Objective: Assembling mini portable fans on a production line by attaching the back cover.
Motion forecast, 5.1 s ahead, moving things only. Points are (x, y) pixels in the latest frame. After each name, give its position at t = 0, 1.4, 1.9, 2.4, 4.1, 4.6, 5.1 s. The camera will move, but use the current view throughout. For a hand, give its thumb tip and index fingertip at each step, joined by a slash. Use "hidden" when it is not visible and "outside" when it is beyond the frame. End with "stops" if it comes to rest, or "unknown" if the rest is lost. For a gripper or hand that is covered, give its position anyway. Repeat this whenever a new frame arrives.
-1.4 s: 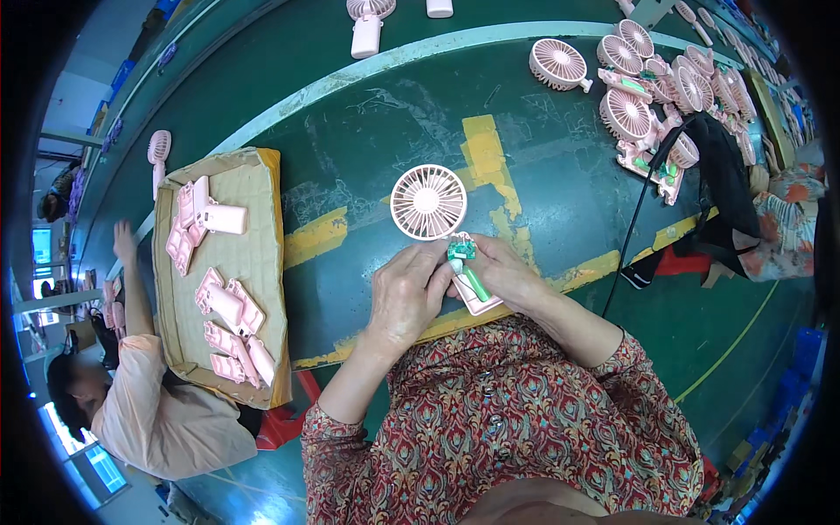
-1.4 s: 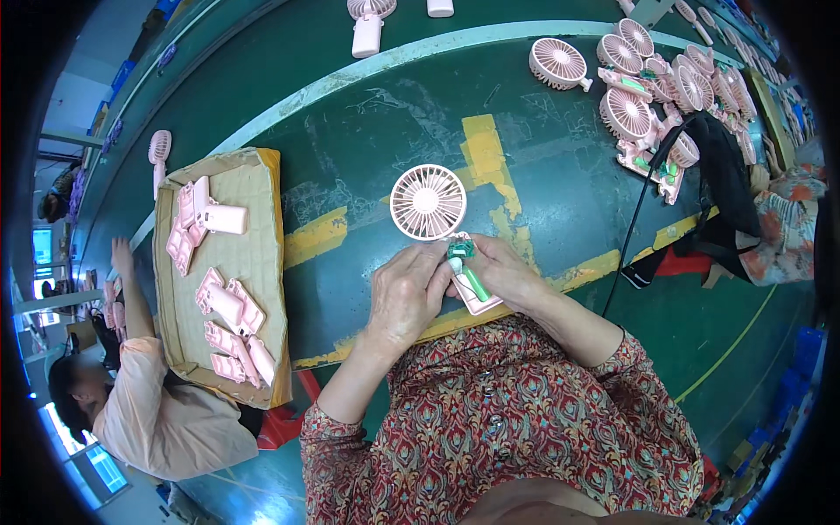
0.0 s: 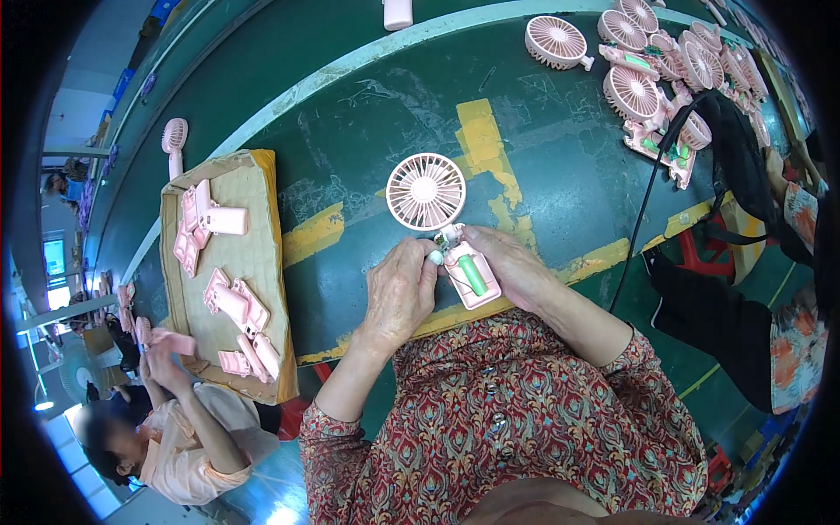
pink plastic back cover: (226, 220) (226, 220) (226, 220) (219, 212) (446, 269) stops
left hand: (430, 259)/(430, 254) (446, 276)/(456, 250) (378, 248)/(381, 222) (235, 222)/(235, 201) (455, 299)/(417, 255) (457, 302)/(415, 258) (465, 303)/(423, 261)
right hand: (467, 226)/(445, 237) (459, 258)/(442, 233) (475, 235)/(455, 236) (465, 231)/(443, 235) (458, 262)/(435, 237) (459, 284)/(428, 237) (442, 266)/(430, 239)

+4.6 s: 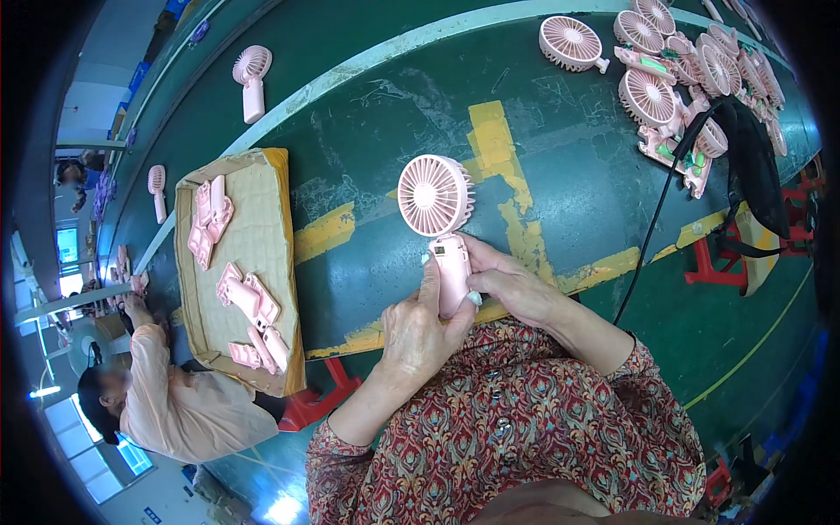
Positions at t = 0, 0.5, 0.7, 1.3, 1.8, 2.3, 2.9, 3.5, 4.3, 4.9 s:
pink mini fan: (442, 224) (436, 231) (444, 228) (478, 219) (473, 202) (414, 60) outside stops
pink mini fan: (587, 49) (587, 49) (587, 49) (587, 49) (587, 49) (587, 49) (528, 65) (455, 186) (397, 206) (440, 222)
pink plastic back cover: (451, 274) (451, 277) (457, 274) (471, 274) (471, 256) (388, 104) outside stops
left hand: (464, 304)/(424, 259) (472, 306)/(432, 262) (473, 303)/(434, 262) (485, 292)/(471, 273) (480, 276)/(479, 273) (382, 142)/(393, 140) (478, 74)/(443, 40) (437, 218)/(413, 187) (337, 205)/(338, 169) (411, 215)/(381, 162)
right hand: (466, 287)/(438, 238) (450, 268)/(439, 241) (462, 261)/(449, 239) (481, 257)/(467, 227) (477, 239)/(465, 216) (518, 135)/(537, 94) (512, 69)/(534, 39) (520, 164)/(484, 136) (476, 240)/(464, 237) (487, 254)/(466, 248)

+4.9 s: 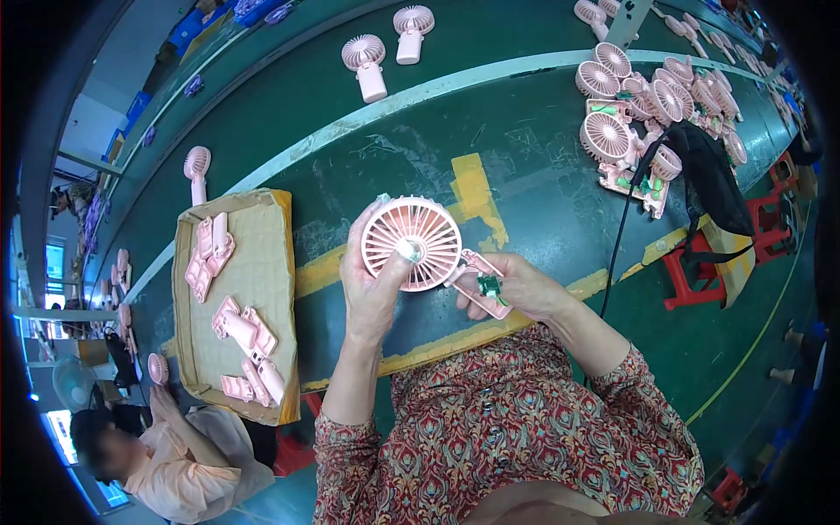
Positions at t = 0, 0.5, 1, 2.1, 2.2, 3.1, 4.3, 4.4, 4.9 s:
left hand: (409, 244)/(382, 204) (425, 249)/(406, 215) (459, 282)/(458, 275) (435, 285)/(436, 280) (436, 285)/(436, 280) (438, 289)/(439, 274) (392, 289)/(383, 259) (304, 300)/(297, 279) (240, 328)/(213, 326)
right hand: (471, 284)/(453, 280) (458, 290)/(452, 301) (461, 270)/(460, 281) (468, 249)/(450, 270) (467, 252)/(449, 271) (466, 262)/(448, 273) (471, 268)/(453, 272) (474, 265)/(456, 269) (464, 265)/(446, 267)

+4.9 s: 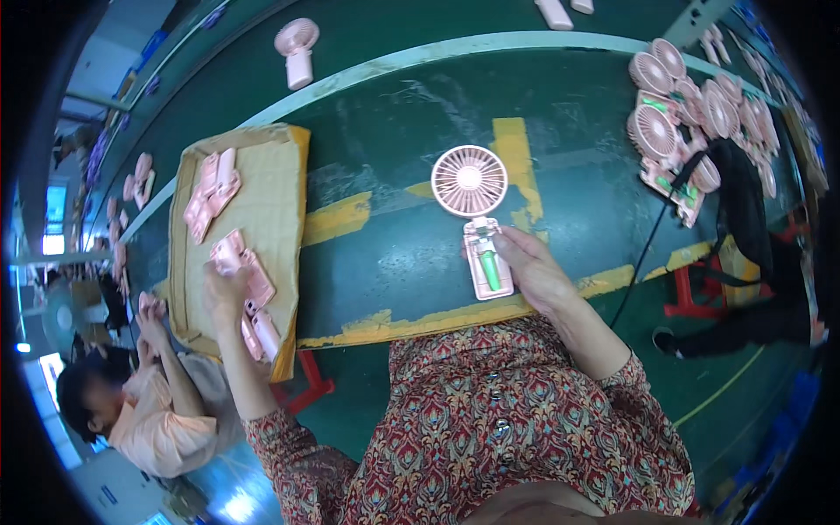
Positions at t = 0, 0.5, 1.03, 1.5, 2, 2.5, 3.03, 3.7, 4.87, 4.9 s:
pink mini fan: (476, 211) (489, 210) (502, 203) (493, 209) (493, 208) (520, 198) (542, 74) outside stops
pink mini fan: (652, 133) (652, 133) (652, 133) (652, 133) (652, 133) (652, 133) (652, 133) (623, 137) (429, 192) (431, 191)
pink mini fan: (705, 173) (705, 173) (705, 173) (705, 173) (705, 173) (705, 173) (705, 173) (705, 173) (541, 160) (544, 160)
pink plastic back cover: (228, 268) (454, 257) (478, 261) (480, 264) (486, 259) (500, 252) (511, 108) (577, 1) stops
left hand: (241, 270)/(213, 266) (458, 293)/(432, 247) (478, 295)/(451, 252) (475, 301)/(451, 258) (487, 298)/(458, 255) (494, 286)/(485, 268) (463, 142)/(469, 153) (533, 96)/(510, 75) (400, 195)/(396, 179) (402, 195)/(397, 178)
right hand: (495, 234)/(474, 233) (492, 240)/(473, 234) (489, 249)/(472, 232) (484, 271)/(463, 238) (486, 249)/(473, 233) (504, 244)/(489, 219) (553, 181)/(574, 151) (602, 149)/(627, 121) (528, 215)/(538, 189) (517, 218)/(528, 188)

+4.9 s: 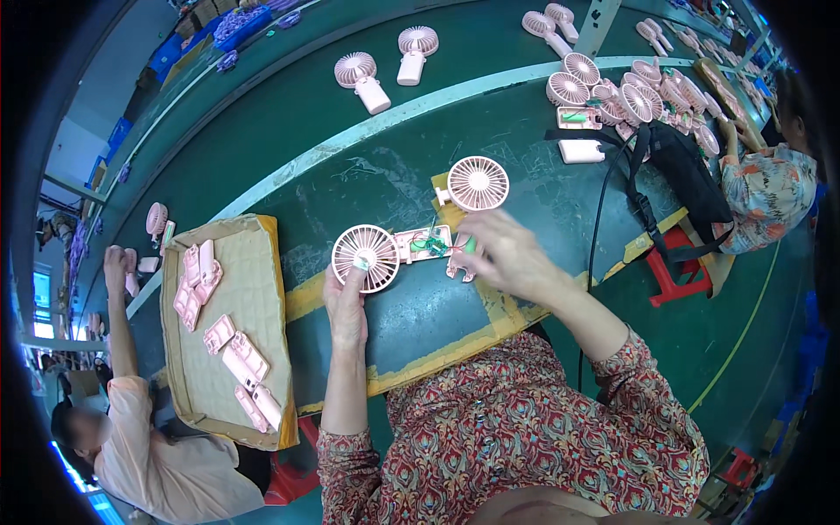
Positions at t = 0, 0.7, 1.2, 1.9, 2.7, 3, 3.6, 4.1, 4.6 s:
pink mini fan: (472, 199) (466, 194) (462, 187) (443, 205) (425, 225) (459, 210) (542, 137) (503, 138) (534, 136)
left hand: (360, 262)/(353, 248) (356, 267)/(346, 251) (368, 262)/(360, 248) (349, 261)/(346, 246) (355, 261)/(338, 249) (340, 263)/(328, 252) (342, 263)/(330, 250) (349, 256)/(333, 246) (349, 250)/(334, 241)
right hand: (462, 257)/(466, 228) (436, 265)/(442, 235) (448, 253)/(440, 226) (430, 264)/(421, 249) (454, 241)/(449, 230) (509, 197)/(508, 184) (541, 163)/(541, 133) (532, 163)/(530, 141) (553, 155)/(555, 135)

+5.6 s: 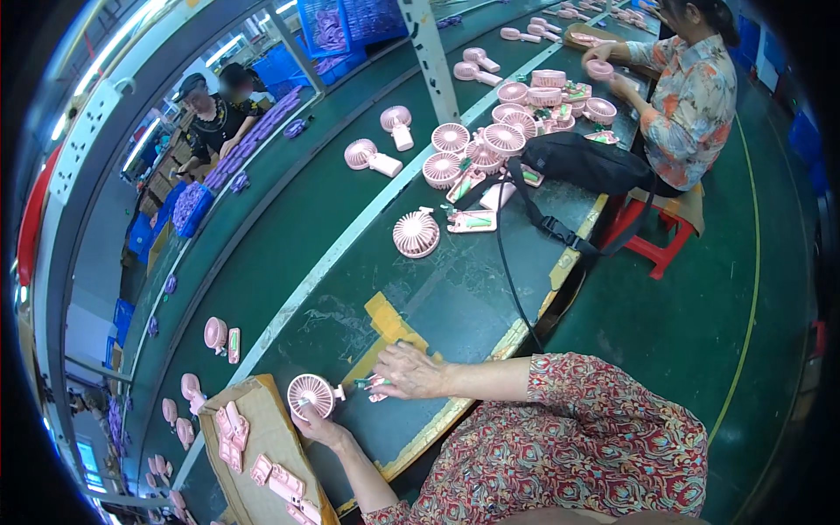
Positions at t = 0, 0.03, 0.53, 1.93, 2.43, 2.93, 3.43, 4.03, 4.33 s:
pink mini fan: (328, 394) (327, 395) (335, 393) (358, 409) (366, 407) (376, 386) stops
left hand: (303, 403)/(298, 396) (301, 405)/(297, 398) (311, 403)/(303, 399) (331, 413)/(313, 395) (344, 404)/(332, 388) (397, 401)/(382, 390) (390, 407)/(380, 400) stops
right hand: (377, 390)/(386, 376) (376, 393)/(385, 378) (381, 392)/(382, 372) (388, 413)/(385, 418) (386, 419)/(391, 423) (397, 392)/(400, 398) (393, 383)/(396, 395) stops

